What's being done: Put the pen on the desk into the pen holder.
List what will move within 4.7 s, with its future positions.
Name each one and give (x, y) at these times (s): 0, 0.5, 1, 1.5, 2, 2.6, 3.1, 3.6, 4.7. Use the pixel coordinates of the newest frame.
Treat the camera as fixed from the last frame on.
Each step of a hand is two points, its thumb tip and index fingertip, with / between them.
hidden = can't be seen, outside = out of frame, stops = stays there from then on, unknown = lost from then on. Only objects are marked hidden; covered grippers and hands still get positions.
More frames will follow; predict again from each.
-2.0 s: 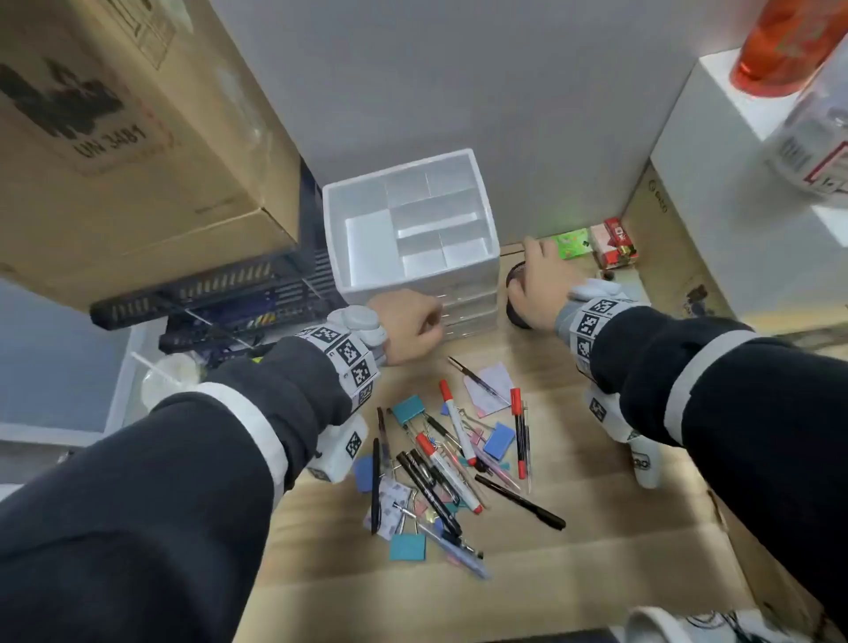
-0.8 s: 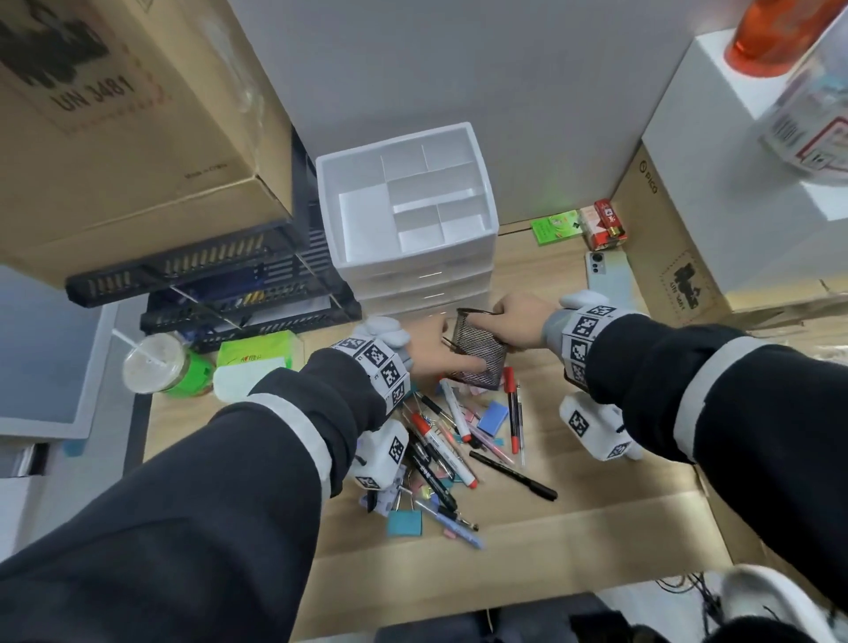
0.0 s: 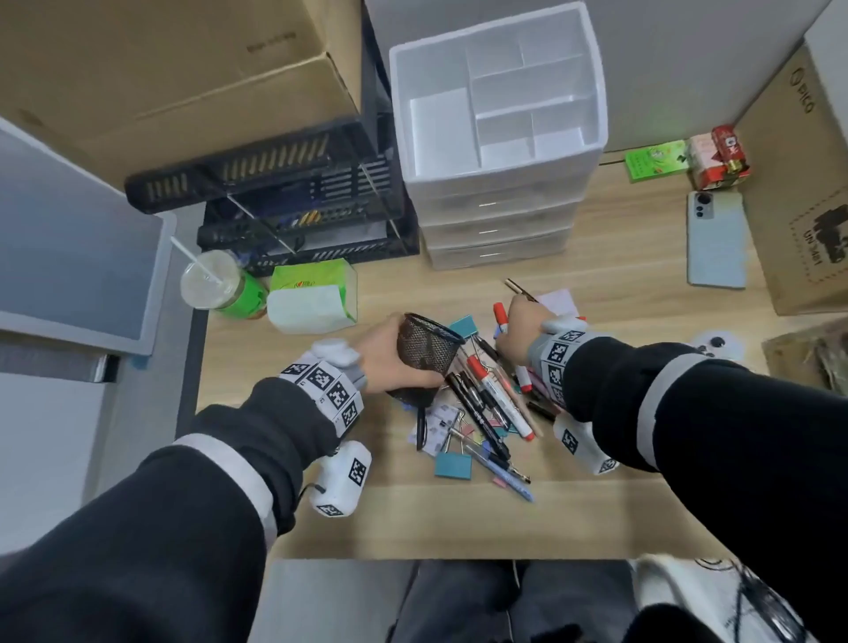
black mesh pen holder: (424, 350) (431, 342) (428, 349) (452, 343) (481, 331) (473, 344) (467, 334) (435, 336) (456, 331)
white markers with red caps: (505, 384) (499, 384) (502, 387) (527, 303) (495, 327) (490, 339) (485, 326) (453, 330) (468, 325)
red and black pens: (596, 348) (596, 348) (596, 348) (596, 348) (596, 348) (588, 365) (590, 297) (531, 293) (513, 262)
left hand: (446, 378)/(419, 331) (448, 370)/(421, 324) (442, 381)/(417, 336) (459, 389)/(450, 324) (483, 378)/(474, 307) (473, 387)/(468, 316) (470, 376)/(461, 308) (440, 377)/(425, 313) (459, 376)/(445, 307)
right hand: (504, 331)/(516, 324) (487, 355)/(495, 357) (478, 367)/(492, 371) (520, 255)/(517, 271) (507, 298)/(513, 303) (578, 354)/(596, 346) (579, 302)/(585, 316) (537, 314)/(545, 317) (473, 292)/(495, 287)

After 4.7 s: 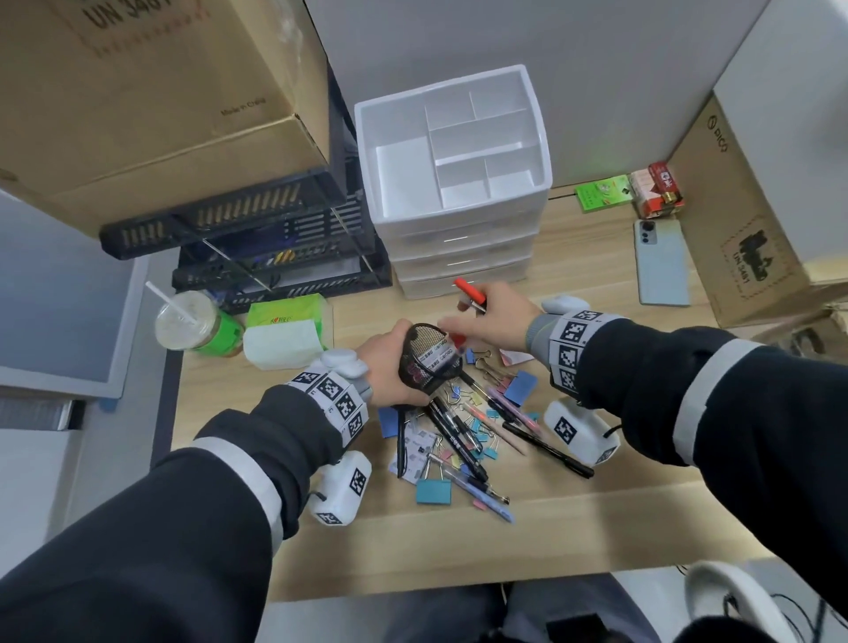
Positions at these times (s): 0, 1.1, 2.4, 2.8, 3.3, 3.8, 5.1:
black mesh pen holder: (428, 359) (426, 367) (417, 366) (415, 368) (410, 370) (409, 373) (422, 361)
red and black pens: (470, 296) (444, 348) (428, 354) (426, 357) (423, 357) (420, 361) hidden
bunch of black and pastel pens: (546, 448) (546, 448) (506, 399) (509, 392) (478, 389) (489, 385) (449, 316)
left hand: (433, 403)/(417, 337) (432, 410)/(420, 344) (422, 408)/(406, 342) (420, 411)/(404, 345) (416, 412)/(398, 349) (417, 415)/(397, 351) (433, 403)/(417, 340)
right hand: (441, 322)/(462, 316) (487, 304)/(491, 308) (519, 413)/(528, 411) (520, 414)/(531, 412) (483, 402)/(492, 403) (499, 409)/(508, 404) (423, 336)/(431, 340)

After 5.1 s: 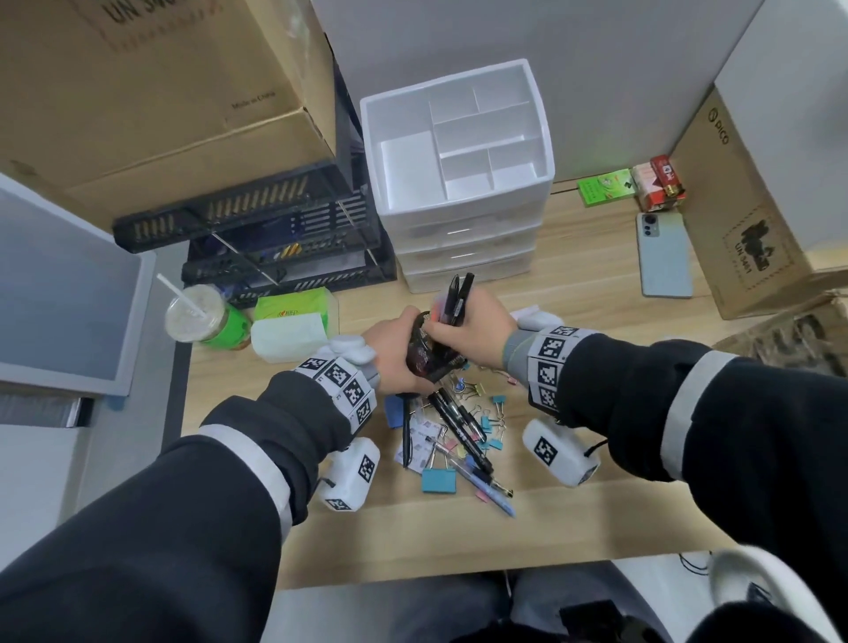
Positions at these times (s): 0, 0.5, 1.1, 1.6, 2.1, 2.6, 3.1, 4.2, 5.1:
black mesh pen holder: (427, 351) (424, 348) (383, 355) (367, 373) (375, 366) (368, 381) (374, 382) (381, 385) (384, 388)
white markers with red caps: hidden hidden (413, 329) (398, 348) (407, 343) (400, 356) (405, 358) (413, 358) (414, 359)
red and black pens: hidden hidden (387, 326) (371, 346) (380, 339) (372, 353) (379, 355) (386, 354) (387, 356)
bunch of black and pastel pens: (453, 305) (438, 328) (395, 341) (378, 359) (386, 352) (379, 367) (384, 369) (393, 371) (396, 376)
bunch of black markers and blue pen: (461, 432) (461, 432) (461, 432) (461, 432) (461, 432) (461, 432) (463, 433) (462, 442) (475, 381)
left hand: (438, 392)/(422, 331) (436, 394)/(414, 331) (397, 393)/(369, 338) (381, 407)/(355, 358) (388, 402)/(365, 348) (380, 417)/(359, 363) (387, 417)/(367, 366) (393, 420)/(373, 366) (397, 428)/(375, 366)
right hand: (427, 326)/(435, 329) (436, 327)/(436, 309) (459, 386)/(454, 382) (443, 388)/(449, 383) (463, 381)/(468, 387) (447, 388)/(461, 395) (442, 424)/(460, 418) (456, 462)/(460, 448) (464, 392)/(475, 397)

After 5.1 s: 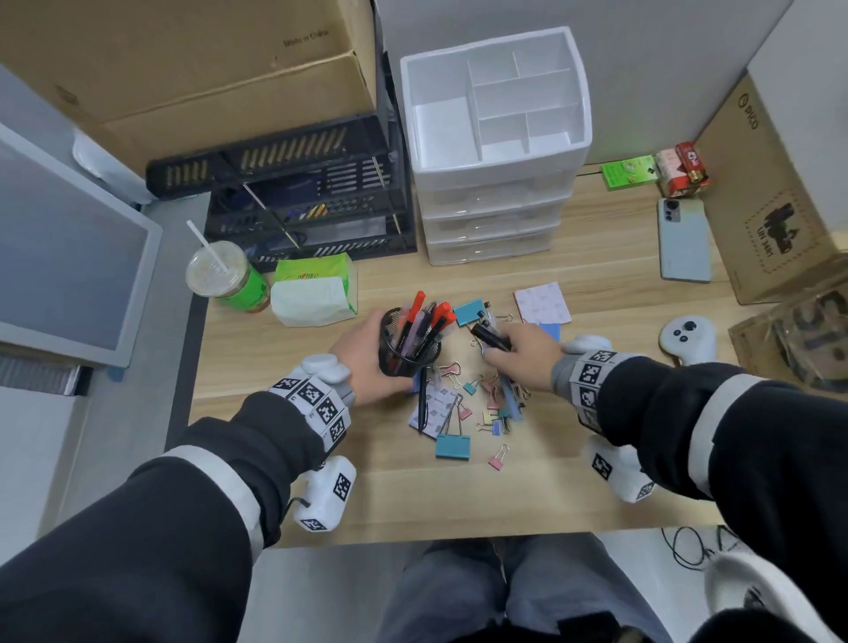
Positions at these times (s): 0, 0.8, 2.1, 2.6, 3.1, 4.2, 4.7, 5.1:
black mesh pen holder: (407, 346) (452, 332) (395, 326) (356, 366) (375, 346) (449, 317) (455, 309) (458, 294)
white markers with red caps: (439, 318) hidden (426, 300) (383, 335) (402, 315) hidden hidden (499, 255)
red and black pens: (412, 314) hidden (393, 289) (347, 331) (369, 311) hidden hidden hidden
bunch of black markers and blue pen: (496, 347) (478, 258) (409, 305) (367, 345) (386, 325) (450, 306) (461, 288) (475, 265)
slim black pen: (423, 399) (423, 399) (423, 399) (427, 378) (446, 347) (459, 287) (466, 277) hidden
left hand: (419, 385)/(398, 324) (462, 376)/(437, 316) (407, 363)/(383, 307) (368, 400)/(341, 347) (388, 380)/(362, 325) (462, 359)/(436, 303) (469, 345)/(443, 295) (479, 325)/(452, 263)
right hand: (487, 354)/(498, 359) (466, 249)/(467, 256) (444, 267)/(448, 258) (417, 358)/(438, 341) (442, 328)/(448, 327) (463, 282)/(463, 276) (486, 265)/(476, 257) (515, 237)/(516, 216)

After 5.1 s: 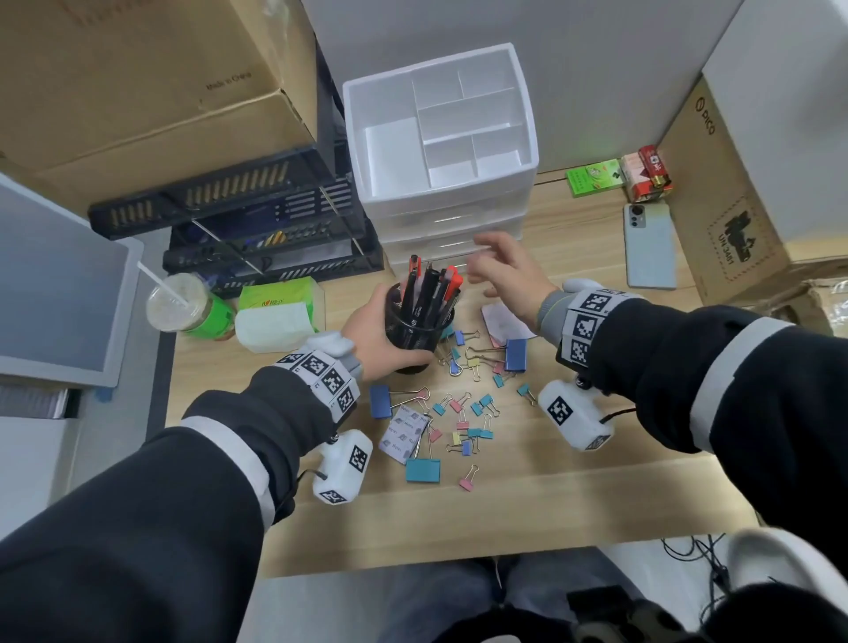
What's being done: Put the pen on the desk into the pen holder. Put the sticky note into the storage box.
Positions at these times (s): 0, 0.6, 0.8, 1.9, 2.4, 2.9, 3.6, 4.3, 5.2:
black mesh pen holder: (417, 321) (486, 313) (533, 281) (551, 219) stops
white markers with red caps: (450, 285) (527, 259) (578, 233) (566, 184) stops
bunch of black markers and blue pen: (429, 294) (506, 281) (554, 250) (548, 190) stops
pink sticky note pad: (505, 322) (505, 322) (505, 322) (505, 322) (504, 319) (507, 310) (496, 330) (458, 336) (396, 153)
printed white sticky note pack: (404, 434) (404, 434) (404, 434) (404, 434) (404, 434) (409, 435) (416, 435) (443, 354) (400, 161)
left hand: (436, 355)/(409, 291) (507, 345)/(495, 292) (483, 319)/(467, 292) (433, 323)/(423, 314) (398, 395)/(385, 388) (407, 444)/(412, 400) (419, 425)/(420, 424) (449, 331)/(437, 312) (375, 190)/(362, 225)
right hand: (464, 268)/(469, 242) (487, 330)/(487, 299) (527, 294)/(541, 260) (549, 250)/(595, 226) (493, 335)/(533, 311) (524, 310)/(525, 309) (508, 312)/(510, 322) (483, 335)/(455, 326) (408, 123)/(400, 121)

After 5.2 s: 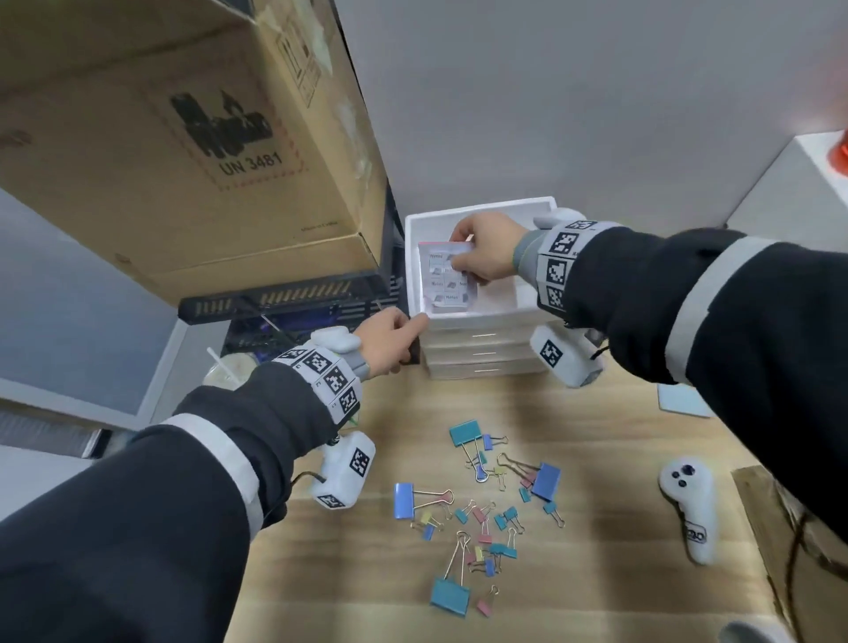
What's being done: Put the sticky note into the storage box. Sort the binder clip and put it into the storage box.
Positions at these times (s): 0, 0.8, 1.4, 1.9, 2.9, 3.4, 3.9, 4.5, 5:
pink sticky note pad: (445, 273) (433, 271) (426, 271) (444, 262) stops
printed white sticky note pack: (448, 280) (438, 272) (430, 271) (444, 256) stops
large blue binder clip: (404, 500) (404, 500) (404, 500) (404, 500) (411, 477) (409, 516) hidden hidden hidden
large blue binder clip: (545, 481) (545, 481) (545, 481) (545, 481) (497, 438) hidden hidden hidden hidden
large teal binder clip: (465, 432) (465, 432) (465, 432) (465, 432) (465, 432) (461, 430) (467, 432) (479, 447) (465, 422)
large teal binder clip: (450, 597) (450, 597) (450, 597) (450, 597) (450, 597) (450, 597) (450, 597) (441, 583) (432, 500)
left hand: (425, 311)/(409, 335) (425, 307)/(415, 347) (438, 360)/(410, 381) (407, 494)/(403, 455) (414, 504)/(410, 494) (408, 537)/(408, 538) (455, 563)/(433, 550) (450, 545)/(441, 544) (439, 459)/(431, 470)
right hand: (461, 259)/(453, 255) (462, 288)/(460, 281) (437, 278)/(427, 271) (494, 430)/(495, 420) (489, 455)/(500, 450) (461, 460)/(476, 450) (479, 460)/(488, 456) (502, 478)/(509, 474) (495, 431)/(510, 443)

